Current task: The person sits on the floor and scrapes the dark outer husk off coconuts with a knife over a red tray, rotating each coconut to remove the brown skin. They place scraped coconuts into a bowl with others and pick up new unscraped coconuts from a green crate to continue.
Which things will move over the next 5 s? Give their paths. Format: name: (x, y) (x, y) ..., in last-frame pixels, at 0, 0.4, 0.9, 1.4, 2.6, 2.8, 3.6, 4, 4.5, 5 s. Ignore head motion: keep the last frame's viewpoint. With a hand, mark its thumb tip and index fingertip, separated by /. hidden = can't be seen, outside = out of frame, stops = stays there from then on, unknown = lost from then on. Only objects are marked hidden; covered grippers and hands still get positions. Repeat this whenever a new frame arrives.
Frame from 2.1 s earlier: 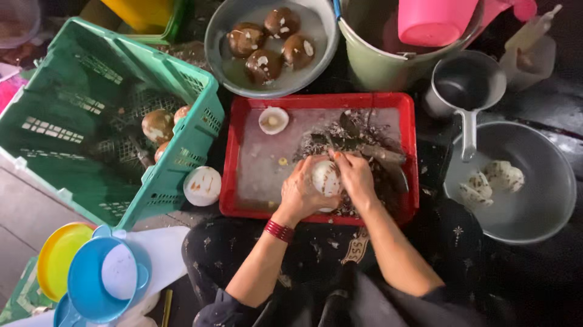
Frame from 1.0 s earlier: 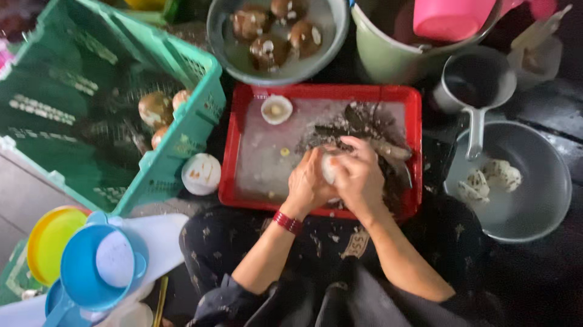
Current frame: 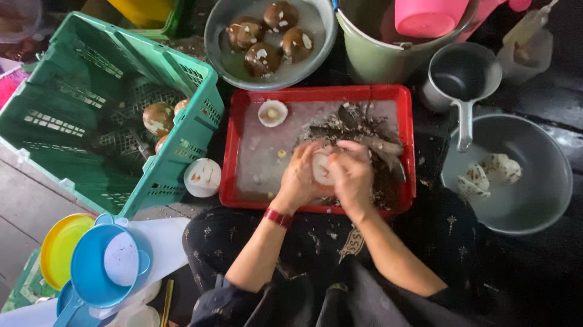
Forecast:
white peeled coconut: (323, 167) (324, 166) (322, 166) (305, 157) (274, 57) stops
brown coconut: (297, 45) (297, 45) (297, 45) (297, 45) (297, 45) (297, 45) (292, 37) (289, 46) (319, 123) (269, 16)
left hand: (332, 180)/(317, 144) (339, 177)/(327, 145) (337, 191)/(312, 147) (318, 162)/(292, 135) (273, 47)/(255, 38) (275, 39)/(259, 62) (265, 66)/(248, 65) (267, 82)/(252, 67) (313, 142)/(290, 111) (233, 0)/outside
right hand: (335, 163)/(333, 157) (330, 157)/(329, 146) (340, 153)/(340, 150) (347, 153)/(346, 142) (284, 53)/(288, 59) (284, 48)/(287, 44) (283, 46)/(281, 15) (307, 33)/(299, 24) (349, 113)/(316, 110) (355, 142)/(349, 136)

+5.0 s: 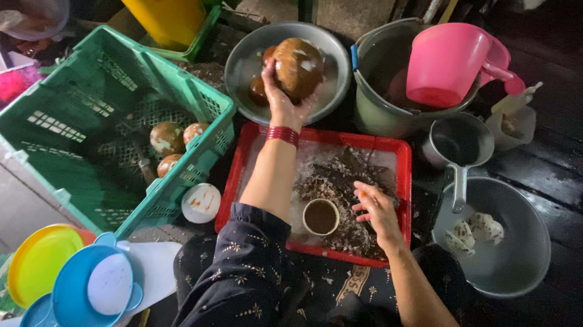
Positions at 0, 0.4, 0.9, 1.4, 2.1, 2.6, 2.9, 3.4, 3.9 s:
white peeled coconut: (295, 97) (295, 97) (295, 97) (295, 97) (295, 97) (308, 96) (297, 80) (309, 131) (299, 143)
brown coconut: (296, 69) (290, 62) (297, 81) (313, 123) (324, 211) stops
broad knife with wooden handle: (351, 184) (351, 184) (351, 184) (354, 184) (358, 179) (366, 153) (386, 148) (325, 157) (334, 125)
left hand: (267, 58)/(293, 49) (263, 55)/(292, 49) (273, 74)/(294, 70) (302, 118)/(295, 106) (312, 117)/(304, 100) (319, 99)/(303, 73) (293, 69)/(298, 64) (285, 130)/(305, 122) (276, 145)/(294, 133)
right hand: (362, 191)/(356, 183) (354, 192)/(351, 180) (390, 182)/(388, 174) (372, 195)/(372, 186) (377, 198)/(370, 183) (378, 188)/(382, 173) (384, 183)/(383, 172) (340, 181)/(341, 186) (346, 158)/(345, 163)

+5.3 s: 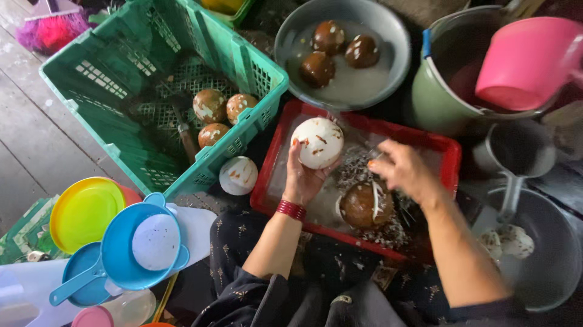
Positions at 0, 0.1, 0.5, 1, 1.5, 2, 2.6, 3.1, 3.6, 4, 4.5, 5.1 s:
white peeled coconut: (318, 143) (324, 141) (349, 148) (311, 157) (107, 220) (100, 231) (102, 235) (92, 230) (102, 225) (112, 209) (324, 165) (335, 177)
broad knife with wooden handle: (357, 138) (350, 137) (421, 166) (325, 160) (114, 229) (137, 228) (185, 220) (176, 222) (199, 220) (315, 181) (367, 203) (354, 187)
left hand: (293, 140)/(317, 130) (297, 136)/(324, 126) (321, 144)/(345, 131) (264, 144)/(309, 125) (40, 242)/(84, 195) (79, 236)/(56, 217) (109, 237)/(66, 214) (128, 225)/(58, 215) (143, 225)/(80, 207) (73, 238)/(88, 191) (297, 168)/(311, 146) (308, 175)/(325, 156)
right hand: (372, 163)/(369, 156) (370, 176)/(364, 167) (420, 199)/(415, 183) (350, 196)/(353, 166) (169, 242)/(163, 225) (177, 233)/(177, 217) (225, 228)/(235, 220) (216, 229)/(225, 211) (232, 231)/(240, 214) (321, 201)/(322, 194) (384, 253)/(374, 235) (366, 220)/(359, 212)

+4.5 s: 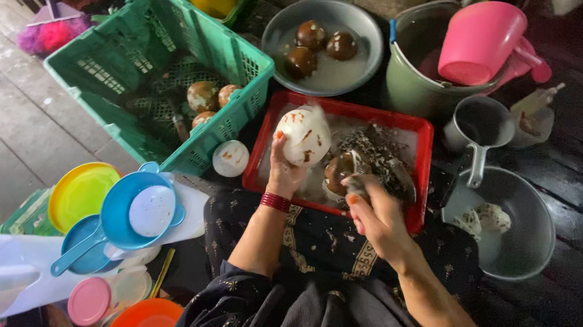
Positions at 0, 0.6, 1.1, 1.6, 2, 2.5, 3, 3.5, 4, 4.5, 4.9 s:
white peeled coconut: (303, 136) (320, 144) (312, 143) (394, 162) (392, 181) (351, 163) (402, 174) (419, 212) (431, 216) (527, 239) (514, 221)
white coconut half: hidden hidden hidden hidden hidden (432, 159) (391, 179) (427, 212) (450, 215) (476, 218) (497, 220)
broad knife with wooden handle: (339, 156) (329, 151) (350, 133) hidden hidden hidden (415, 186) stops
left hand: (279, 137)/(292, 122) (289, 145)/(305, 132) (278, 140)/(295, 126) (329, 143)/(345, 133) (352, 184)/(351, 147) (309, 170)/(321, 134) (354, 173)/(354, 148) (356, 219)/(368, 193) (380, 221)/(382, 199) (394, 203)/(396, 193) (352, 212)/(346, 153)
right hand: (354, 196)/(347, 187) (341, 179)/(335, 176) (364, 165)/(362, 176) (363, 190)/(380, 136) (360, 207)/(357, 155) (449, 170)/(432, 133) (373, 196)/(371, 170) (400, 235)/(397, 200) (508, 222)/(551, 230) (529, 238)/(512, 225) (465, 175)/(459, 167)

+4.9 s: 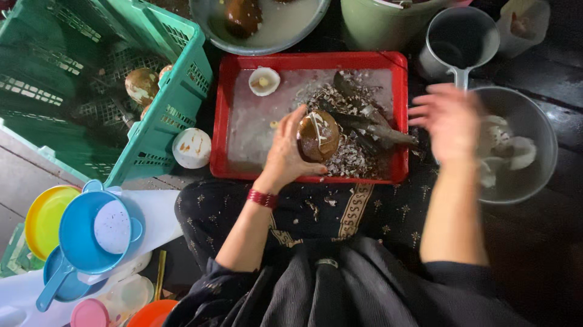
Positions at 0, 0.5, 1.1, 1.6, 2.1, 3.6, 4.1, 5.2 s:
broad knife with wooden handle: (372, 129) (352, 119) (355, 121) (365, 90) (365, 90) (353, 83) (334, 106) (322, 127)
left hand: (323, 172)/(300, 109) (318, 164)/(300, 113) (313, 139)/(308, 110) (309, 166)/(296, 114) (308, 169)/(288, 115) (310, 153)/(295, 112) (324, 159)/(300, 108) (321, 153)/(303, 109)
right hand: (441, 101)/(434, 93) (372, 121)/(369, 118) (373, 136)/(366, 117) (363, 135)/(357, 123) (352, 141)/(358, 121) (364, 88)/(365, 73) (348, 133)/(347, 103) (317, 132)/(329, 107)

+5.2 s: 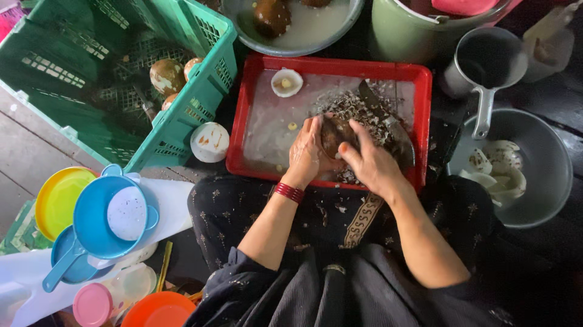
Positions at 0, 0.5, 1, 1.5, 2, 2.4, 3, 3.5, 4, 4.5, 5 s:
broad knife with wooden handle: (346, 136) (376, 159) (340, 141) (371, 164) (376, 170) (358, 150) (362, 155) (323, 161) (324, 156) (341, 125) (322, 141)
left hand: (342, 162)/(330, 116) (343, 160)/(323, 114) (344, 164)/(329, 114) (345, 156)/(302, 117) (343, 170)/(303, 123) (338, 169)/(311, 126) (339, 174)/(305, 125) (335, 167)/(318, 121) (336, 171)/(320, 120) (340, 167)/(316, 119) (339, 174)/(320, 124)
right hand: (342, 141)/(355, 116) (371, 131)/(363, 125) (341, 147)/(359, 121) (370, 130)/(350, 134) (371, 136)/(354, 134) (355, 147)/(349, 139) (353, 156)/(344, 132) (327, 174)/(347, 129) (329, 168)/(347, 125) (337, 139)/(351, 121) (325, 156)/(348, 124)

